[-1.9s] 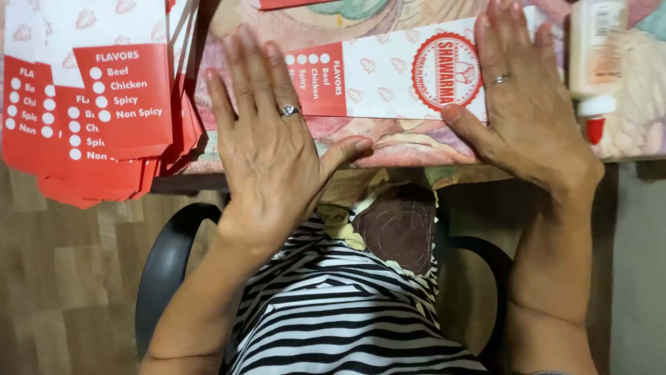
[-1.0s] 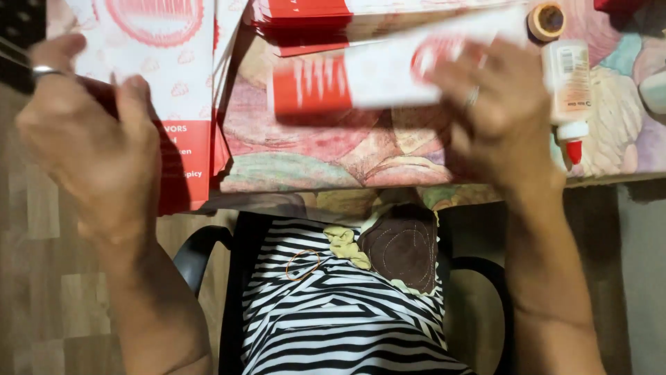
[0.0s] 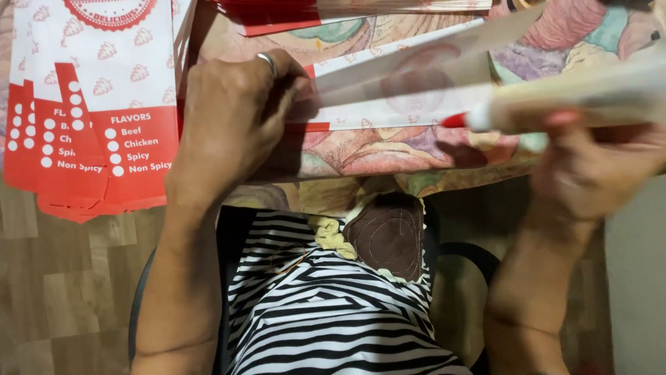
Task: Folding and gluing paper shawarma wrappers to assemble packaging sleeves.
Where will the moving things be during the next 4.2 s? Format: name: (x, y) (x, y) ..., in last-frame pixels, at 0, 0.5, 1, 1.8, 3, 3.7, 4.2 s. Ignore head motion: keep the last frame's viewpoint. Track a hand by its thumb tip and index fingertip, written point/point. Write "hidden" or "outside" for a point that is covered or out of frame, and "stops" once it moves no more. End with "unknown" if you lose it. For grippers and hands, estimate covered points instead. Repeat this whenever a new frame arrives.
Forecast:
glue bottle with red nozzle: (572, 100) (585, 96) (524, 93) (428, 60) (546, 68) (546, 68) hidden
red and white shawarma wrapper: (375, 92) (376, 88) (373, 88) (358, 85) (375, 87) (369, 88) (350, 131)
left hand: (301, 80)/(291, 88) (300, 71)/(286, 86) (294, 61)/(290, 78) (298, 75)/(297, 88) (329, 113)/(307, 115) (373, 154)/(259, 59) (284, 142)/(275, 108)
right hand: (559, 110)/(617, 76) (579, 106)/(634, 67) (518, 104)/(573, 87) (444, 71)/(447, 74) (439, 101)/(457, 39) (435, 108)/(461, 40) outside/(509, 13)

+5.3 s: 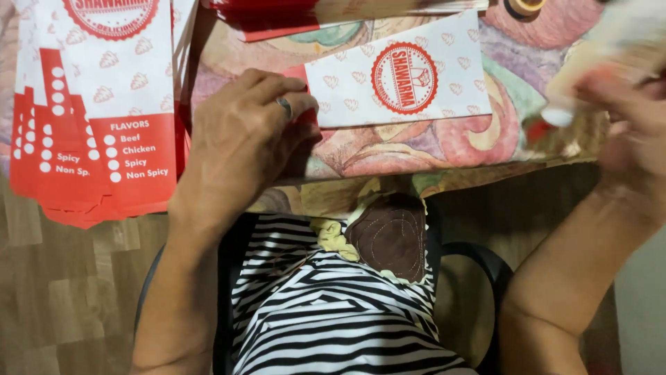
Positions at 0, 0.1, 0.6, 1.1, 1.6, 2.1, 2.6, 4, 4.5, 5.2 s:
glue bottle with red nozzle: (604, 63) (601, 74) (538, 90) (517, 86) (577, 91) (372, 90) (519, 58) (552, 72) stops
red and white shawarma wrapper: (373, 83) (372, 81) (369, 85) (371, 89) (368, 90) (350, 64) (357, 88) (367, 93) (358, 94) (121, 82)
left hand: (316, 122)/(308, 103) (316, 118)/(308, 98) (315, 108)/(306, 102) (292, 75)/(280, 96) (294, 69)/(274, 99) (289, 54)/(244, 86) (310, 83)/(254, 122) (415, 130)/(391, 61) (380, 168)/(278, 66) (56, 43)/outside
right hand: (585, 76)/(601, 54) (625, 77)/(619, 41) (532, 117)/(607, 42) (508, 92)/(565, 75) (577, 96)/(627, 57) (362, 106)/(407, 85) (570, 56)/(558, 32) (425, 93)/(439, 28) (419, 112)/(451, 25) (407, 3)/outside

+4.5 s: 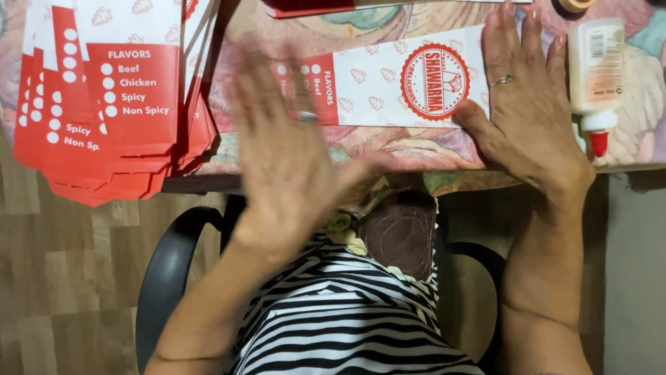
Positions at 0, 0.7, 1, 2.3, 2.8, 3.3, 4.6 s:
glue bottle with red nozzle: (597, 75) (597, 75) (597, 75) (612, 99) (617, 101) (409, 92) (595, 73)
red and white shawarma wrapper: (387, 83) (141, 51) (144, 64) (137, 66) stops
red and white shawarma wrapper: hidden outside (397, 86) (406, 90) (405, 88) (389, 57) (399, 86)
left hand: (405, 164)/(307, 47) (73, 1)/outside (105, 37)/outside (331, 76)/(312, 80) (325, 63)/(317, 73) (319, 52)/(308, 69) (346, 124)/(338, 125)
right hand: (452, 107)/(494, 16) outside (466, 104)/(462, 106) (602, 101)/outside (617, 107)/(658, 73) (401, 107)/(449, 89) (464, 125)/(472, 114)

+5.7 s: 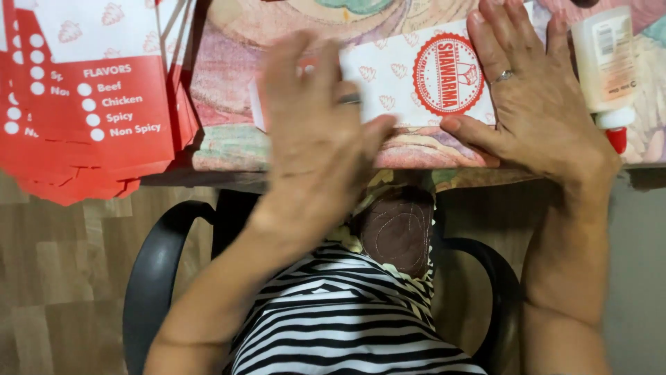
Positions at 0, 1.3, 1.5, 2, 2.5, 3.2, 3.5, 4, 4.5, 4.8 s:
glue bottle with red nozzle: (606, 69) (606, 69) (606, 69) (606, 69) (606, 69) (606, 69) (620, 75) (589, 85) (655, 94) (640, 93)
red and white shawarma wrapper: (395, 81) (392, 81) (391, 78) (392, 74) (406, 96) (97, 53) stops
left hand: (399, 124)/(350, 96) (409, 124)/(356, 35) (367, 150)/(281, 48) (384, 169)/(367, 99) (277, 139)/(257, 135) (227, 72)/(212, 57) (337, 114)/(336, 96) (309, 52)/(297, 55) (310, 49)/(298, 52) (308, 46)/(296, 59)
right hand: (447, 122)/(471, 16) (450, 115)/(472, 16) (452, 119)/(474, 15) (502, 94)/(493, 40) outside (531, 78)/(539, 49) (589, 81)/(638, 52) (554, 103)/(662, 41) (630, 96)/outside (617, 97)/outside

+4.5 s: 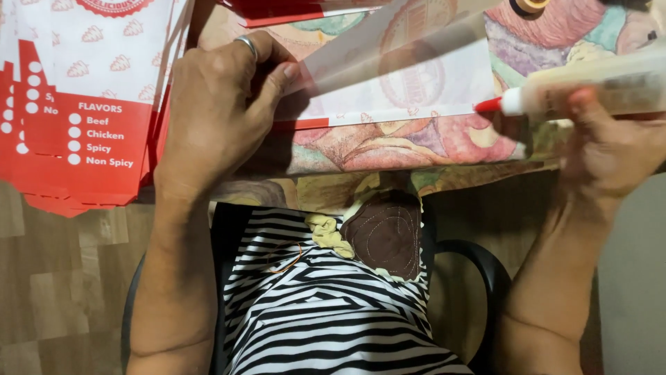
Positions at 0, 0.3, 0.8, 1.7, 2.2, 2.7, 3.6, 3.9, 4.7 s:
glue bottle with red nozzle: (593, 89) (581, 88) (376, 89) (544, 56) (543, 49) stops
red and white shawarma wrapper: (375, 81) (371, 80) (359, 54) (365, 79) (366, 77) (359, 77) (360, 77) stops
left hand: (291, 66)/(281, 69) (289, 64)/(279, 75) (280, 49)/(256, 79) (310, 122)/(304, 114) (309, 118)/(303, 109) (309, 120)/(299, 113) (284, 115)/(255, 58) (258, 139)/(230, 65) (313, 101)/(306, 68)
right hand: (577, 93)/(631, 48) (566, 94)/(615, 49) (360, 108)/(413, 76) (551, 34)/(570, 14) (450, 105)/(455, 103) (396, 83)/(396, 49) (405, 110)/(426, 15) (409, 110)/(431, 13) (375, 116)/(376, 38)

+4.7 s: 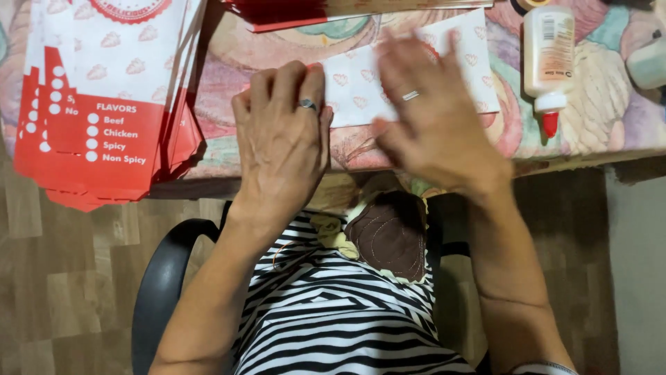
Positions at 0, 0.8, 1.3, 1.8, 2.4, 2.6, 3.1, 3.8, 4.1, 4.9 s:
glue bottle with red nozzle: (549, 60) (549, 60) (549, 60) (549, 60) (613, 50) (612, 76) (524, 83) (553, 85) (401, 86) (599, 40)
red and white shawarma wrapper: (369, 83) (376, 82) (344, 109) (125, 58) (128, 68) stops
red and white shawarma wrapper: hidden hidden hidden (372, 71) (374, 82) (376, 84) (379, 80) (377, 77) (362, 66) (374, 74)
left hand: (320, 107)/(314, 75) (315, 101)/(309, 94) (255, 145)/(246, 111) (103, 67)/(44, 61) (319, 122)/(310, 101) (308, 90)/(291, 87) (292, 71)/(281, 76) (286, 64)/(280, 73) (282, 59)/(279, 75) (312, 115)/(307, 104)
right hand: (380, 121)/(381, 45) (455, 139)/(501, 88) outside (416, 97)/(409, 77) (601, 78)/(588, 74) (643, 98)/(620, 93) (521, 96)/(592, 67) (546, 93)/(610, 72) (397, 101)/(430, 80) (626, 15)/(619, 34)

